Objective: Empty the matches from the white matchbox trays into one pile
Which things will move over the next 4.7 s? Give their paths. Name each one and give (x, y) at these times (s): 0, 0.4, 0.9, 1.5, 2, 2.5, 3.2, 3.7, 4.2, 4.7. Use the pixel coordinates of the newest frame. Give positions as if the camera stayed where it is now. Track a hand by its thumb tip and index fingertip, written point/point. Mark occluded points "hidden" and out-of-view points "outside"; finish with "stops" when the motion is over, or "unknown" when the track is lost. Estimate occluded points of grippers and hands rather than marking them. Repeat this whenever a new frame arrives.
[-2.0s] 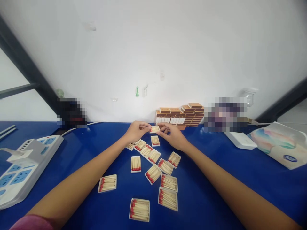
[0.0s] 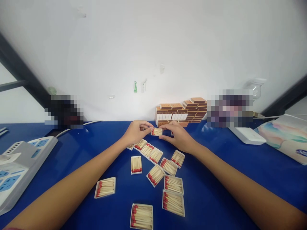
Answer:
white matchbox tray: (157, 132) (158, 132) (157, 132) (156, 131) (156, 130) (161, 124) (165, 122) (193, 127) (196, 131) (201, 135)
white matchbox tray: hidden hidden hidden hidden hidden (177, 132) (177, 132) (177, 132) (174, 132) (159, 135)
left hand: (155, 128)/(154, 129) (156, 137)/(155, 130) (156, 137)/(155, 129) (158, 137)/(159, 127) (158, 139)/(158, 124) (159, 140)/(156, 126) (161, 139)/(156, 130) (148, 143)/(145, 134) (152, 141)/(151, 136) (164, 140)/(161, 133)
right hand: (160, 136)/(158, 130) (161, 136)/(159, 131) (161, 131)/(160, 128) (160, 132)/(160, 132) (162, 131)/(161, 130) (167, 127)/(166, 126) (170, 125)/(169, 124) (193, 125)/(196, 127) (178, 136)/(179, 132) (161, 140)/(162, 135)

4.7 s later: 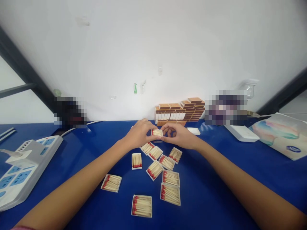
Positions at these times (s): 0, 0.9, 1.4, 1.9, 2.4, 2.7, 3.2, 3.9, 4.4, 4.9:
white matchbox tray: (157, 133) (157, 129) (156, 127) (158, 124) (195, 127) (196, 133) stops
white matchbox tray: (176, 155) (176, 155) (176, 155) (176, 155) (176, 155) (176, 155) (175, 152) (160, 129) (159, 125) (157, 128)
left hand: (162, 138)/(159, 132) (158, 142)/(158, 121) (159, 140)/(158, 122) (160, 140)/(157, 119) (159, 139)/(157, 115) (155, 124)/(153, 107) (158, 136)/(156, 130) (161, 135)/(160, 130) (159, 142)/(160, 117) (158, 139)/(158, 119)
right hand: (159, 138)/(161, 133) (161, 126)/(161, 126) (163, 128)/(158, 125) (165, 126)/(161, 124) (197, 122)/(199, 126) (188, 127)/(188, 127) (182, 160)/(175, 150) (162, 127)/(162, 131) (160, 122)/(161, 124) (160, 129)/(158, 128)

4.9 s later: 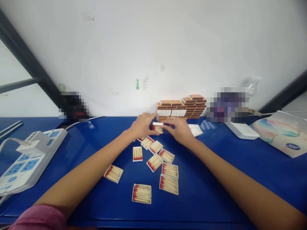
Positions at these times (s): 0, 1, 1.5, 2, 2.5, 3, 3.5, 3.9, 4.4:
white matchbox tray: (158, 124) (173, 113) (198, 128) stops
white matchbox tray: (166, 156) (166, 156) (166, 156) (166, 154) (166, 138) (161, 126) (160, 120) (158, 120) (157, 123)
left hand: (159, 135)/(160, 115) (160, 135)/(160, 119) (156, 126)/(155, 116) (161, 147)/(158, 139) (166, 140)/(163, 134) (161, 131)/(159, 127) (158, 129)/(158, 117) (160, 136)/(160, 119) (160, 136)/(157, 125)
right hand: (161, 125)/(159, 124) (177, 114)/(176, 113) (191, 120)/(193, 122) (167, 157)/(172, 152) (169, 143)/(169, 138) (163, 128)/(163, 125) (161, 118)/(162, 122) (160, 121)/(160, 121) (163, 124)/(159, 122)

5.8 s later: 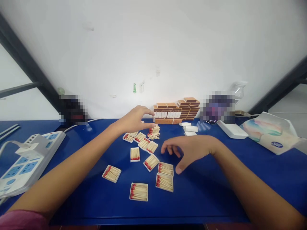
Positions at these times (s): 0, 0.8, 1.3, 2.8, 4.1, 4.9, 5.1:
white matchbox tray: (166, 169) (162, 157) (162, 145) (158, 120) (155, 122) (171, 119) (173, 130)
right hand: (180, 176)/(163, 154) (169, 162)/(167, 155) (166, 152)/(167, 144) (159, 119)/(162, 123) (160, 124)/(158, 122) (176, 116)/(177, 119) (176, 125)/(180, 130)

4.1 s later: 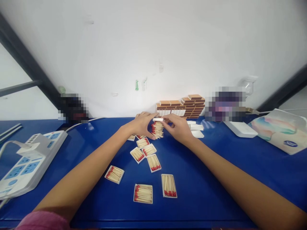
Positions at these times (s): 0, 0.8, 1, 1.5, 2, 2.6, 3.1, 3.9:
white matchbox tray: (158, 119) (176, 116) (177, 128) (179, 131) stops
white matchbox tray: (149, 150) (149, 150) (149, 150) (149, 150) (150, 150) (158, 133) (160, 124) (164, 120)
left hand: (155, 139)/(159, 113) (158, 137)/(158, 115) (158, 138)/(158, 116) (146, 145)/(146, 137) (145, 151)/(146, 138) (155, 144)/(149, 138) (158, 131)/(149, 127) (155, 136)/(152, 121)
right hand: (163, 122)/(161, 119) (180, 113)/(181, 116) (180, 123)/(184, 128) (171, 130)/(175, 134) (157, 155)/(152, 148) (162, 138)/(161, 130) (164, 122)/(165, 126) (166, 117)/(170, 124)

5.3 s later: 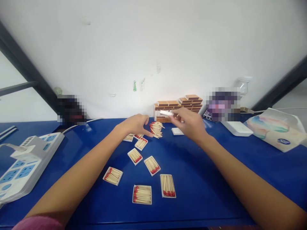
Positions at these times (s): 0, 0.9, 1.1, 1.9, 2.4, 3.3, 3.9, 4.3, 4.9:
white matchbox tray: (166, 114) (180, 126) (177, 126) hidden hidden hidden hidden hidden hidden
white matchbox tray: (141, 144) (142, 144) (142, 143) (157, 129) (158, 128) (162, 129) (168, 137) (160, 126) (164, 118)
left hand: (153, 137)/(146, 125) (143, 150)/(134, 139) (143, 151)/(135, 139) (154, 134)/(150, 130) (155, 132)/(154, 125) (167, 139)/(158, 127) (166, 147)/(168, 134) (160, 133)/(156, 122) (156, 139)/(161, 109)
right hand: (171, 116)/(170, 116) (178, 120)/(180, 123) (176, 122)/(178, 125) (161, 126)/(165, 137) (160, 120)/(166, 130) (161, 124)/(172, 133) (163, 132)/(168, 141) (162, 121)/(167, 131) (165, 114)/(170, 121)

